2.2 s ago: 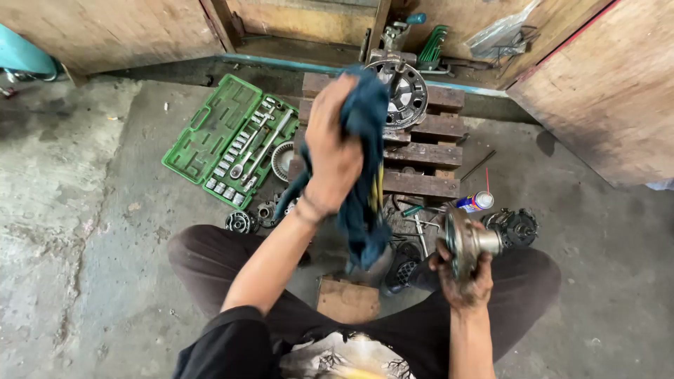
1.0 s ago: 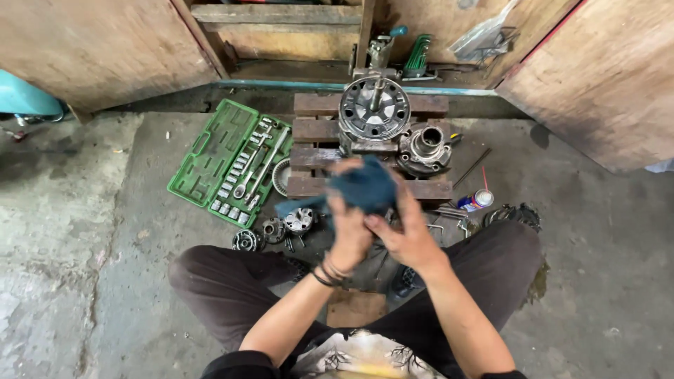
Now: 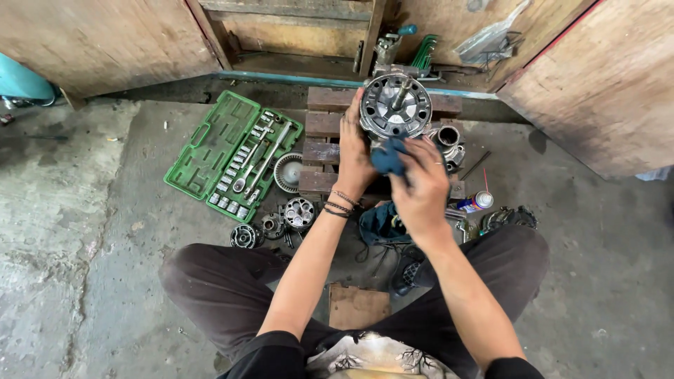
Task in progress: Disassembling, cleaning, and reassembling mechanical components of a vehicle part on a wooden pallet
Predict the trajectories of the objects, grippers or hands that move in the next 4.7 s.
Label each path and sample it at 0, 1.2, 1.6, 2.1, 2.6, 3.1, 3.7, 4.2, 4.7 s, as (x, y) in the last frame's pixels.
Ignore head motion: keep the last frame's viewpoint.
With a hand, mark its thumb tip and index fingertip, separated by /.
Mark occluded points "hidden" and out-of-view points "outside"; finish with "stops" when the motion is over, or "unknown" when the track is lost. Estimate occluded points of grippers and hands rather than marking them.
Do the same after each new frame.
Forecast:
dark blue rag with yellow print: (388, 195) (428, 162) (421, 164) (409, 176) (377, 204) (407, 145) (460, 218) (489, 223) (504, 220)
round metal housing cover with neck: (445, 147) (445, 147) (445, 147) (445, 147) (445, 147) (445, 147) (445, 147) (465, 154) (450, 195)
left hand: (399, 145)/(363, 92) (407, 155)/(367, 91) (403, 156)/(364, 94) (408, 153)/(370, 95) (392, 141)/(369, 101) (384, 134)/(379, 111) (433, 197)/(443, 177) (477, 138)/(465, 121) (427, 155)/(439, 174)
right hand: (385, 162)/(391, 152) (458, 108)/(463, 111) (428, 97)/(403, 69) (428, 148)/(436, 145) (376, 120)/(373, 101) (358, 101)/(357, 98) (484, 206)/(483, 204) (526, 220)/(523, 215) (514, 211)/(516, 209)

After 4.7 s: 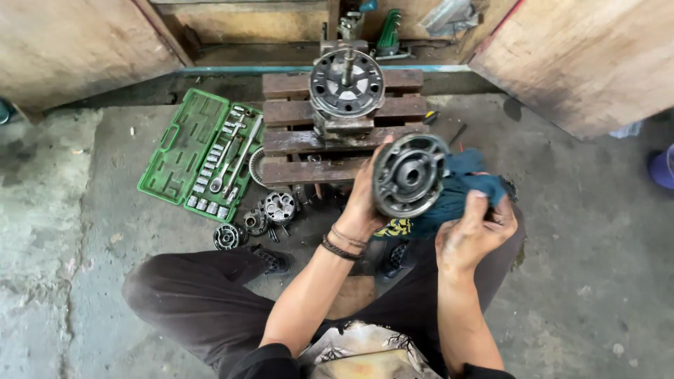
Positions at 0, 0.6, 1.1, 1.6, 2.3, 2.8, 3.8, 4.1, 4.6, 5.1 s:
dark blue rag with yellow print: (455, 195) (352, 198) (358, 251) (343, 234) stops
round metal housing cover with neck: (411, 175) (339, 178) (321, 170) (312, 160) (338, 161) (351, 168) (364, 170) (366, 169) (388, 142) (387, 53)
left hand: (386, 136)/(402, 155) (305, 156)/(319, 156) (284, 146)/(302, 145) (275, 132)/(284, 123) (303, 112)/(334, 134) (297, 143)/(321, 114) (350, 177)/(342, 153) (349, 166)/(341, 139) (349, 160)/(336, 127) (335, 161)/(329, 131)
right hand: (473, 186)/(474, 183) (343, 220)/(333, 207) (371, 237)/(376, 242) (357, 205)/(354, 192) (354, 192)/(370, 131) (369, 192)/(390, 145) (380, 156)/(371, 154) (388, 138)/(358, 148) (416, 108)/(411, 108) (402, 57)/(403, 8)

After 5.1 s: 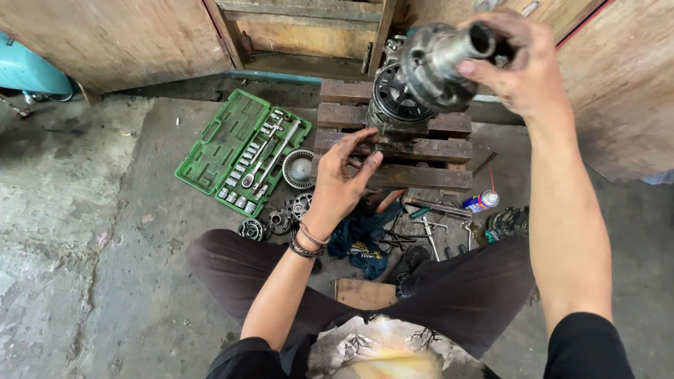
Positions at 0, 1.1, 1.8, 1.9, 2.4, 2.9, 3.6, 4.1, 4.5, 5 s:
round metal housing cover with neck: (442, 65) (427, 81) (418, 90) (417, 90) (419, 90) (423, 85) (416, 89) stops
left hand: (380, 160)/(377, 131) (381, 147)/(373, 118) (404, 137)/(380, 94) (403, 137)/(381, 95) (406, 135)/(383, 89) (431, 119)/(402, 57) (424, 121)/(394, 65) (414, 141)/(388, 72) (419, 143)/(383, 78) (423, 144)/(382, 80)
right hand: (453, 70)/(460, 27) (434, 84)/(438, 41) (426, 91)/(433, 54) (425, 91)/(433, 55) (423, 85)/(441, 59) (420, 87)/(437, 58) (412, 90)/(432, 68) (416, 90)/(430, 48) (402, 91)/(403, 71) (398, 86)/(409, 60)

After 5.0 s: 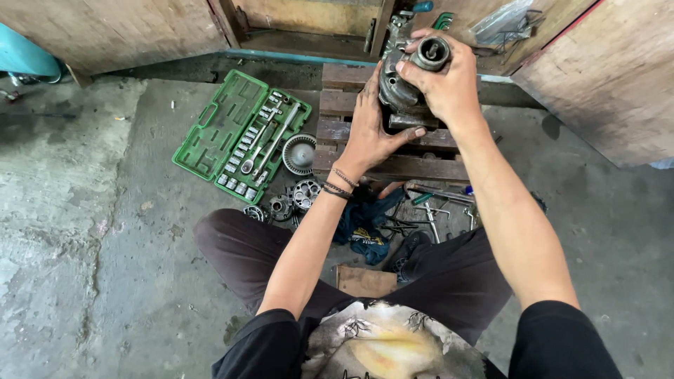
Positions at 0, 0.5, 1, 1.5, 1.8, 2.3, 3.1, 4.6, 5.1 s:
round metal housing cover with neck: (416, 76) (416, 79) (416, 79) (417, 74) (419, 76) (421, 70) (429, 68) (423, 70) (421, 72)
left hand: (424, 133)/(382, 65) (419, 135)/(384, 67) (415, 135)/(383, 70) (413, 104)/(400, 33) (415, 113)/(416, 48) (418, 106)/(418, 33) (427, 105)/(436, 34) (440, 67)/(407, 37) (432, 74)/(439, 45)
right hand: (398, 71)/(410, 44) (404, 83)/(402, 66) (417, 94)/(408, 78) (412, 78)/(434, 41) (419, 81)/(439, 40) (415, 146)/(446, 78) (382, 121)/(443, 82) stops

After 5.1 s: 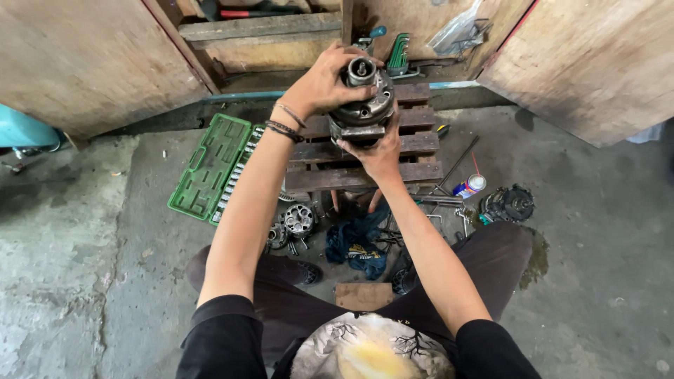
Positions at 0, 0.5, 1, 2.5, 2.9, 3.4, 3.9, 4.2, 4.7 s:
round metal housing cover with neck: (364, 93) (366, 90) (364, 90) (410, 24) (360, 56) (348, 69) (346, 72) (344, 97) (347, 124)
left hand: (374, 93)/(376, 67) (380, 83)/(362, 61) (376, 85)/(358, 70) outside (338, 17)/(352, 27) (320, 33)/(334, 32) (317, 38)/(326, 47) (328, 59)/(344, 61) (345, 101)/(371, 105)
right hand: (339, 143)/(390, 99) (341, 144)/(391, 99) (339, 145)/(387, 100) (337, 144)/(391, 98) (338, 144)/(390, 98) (338, 143)/(388, 97) (338, 143)/(394, 96) (386, 142)/(427, 103) (382, 141)/(393, 115)

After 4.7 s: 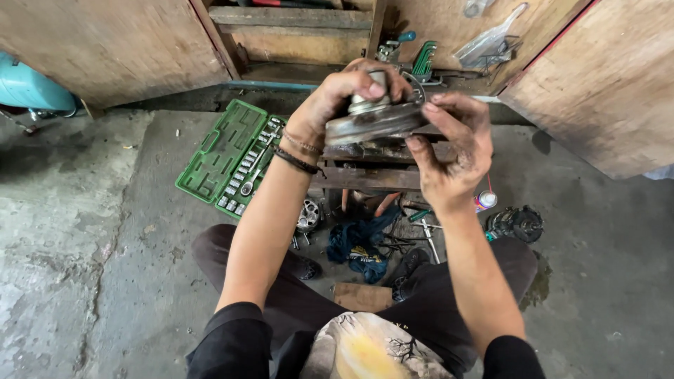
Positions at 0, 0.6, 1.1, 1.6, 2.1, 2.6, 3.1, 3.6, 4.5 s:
round metal housing cover with neck: (375, 116) (398, 96) (354, 53) (367, 89) (341, 84) (394, 77) (424, 87) (425, 95) (427, 102)
left hand: (377, 93)/(400, 100) (400, 68)/(423, 72) (340, 24)/(367, 25) (351, 64)/(379, 64) (299, 49)/(363, 33) (368, 44)/(384, 46) (413, 140)/(393, 43) (421, 167)/(379, 38) (410, 159)/(378, 69)
right hand: (408, 137)/(424, 111) (457, 98)/(473, 91) (507, 75)/(500, 82) (399, 140)/(428, 72) (383, 115)/(411, 86) (384, 126)/(447, 32) (479, 87)/(434, 50) (489, 90)/(424, 56) (485, 99)/(434, 69)

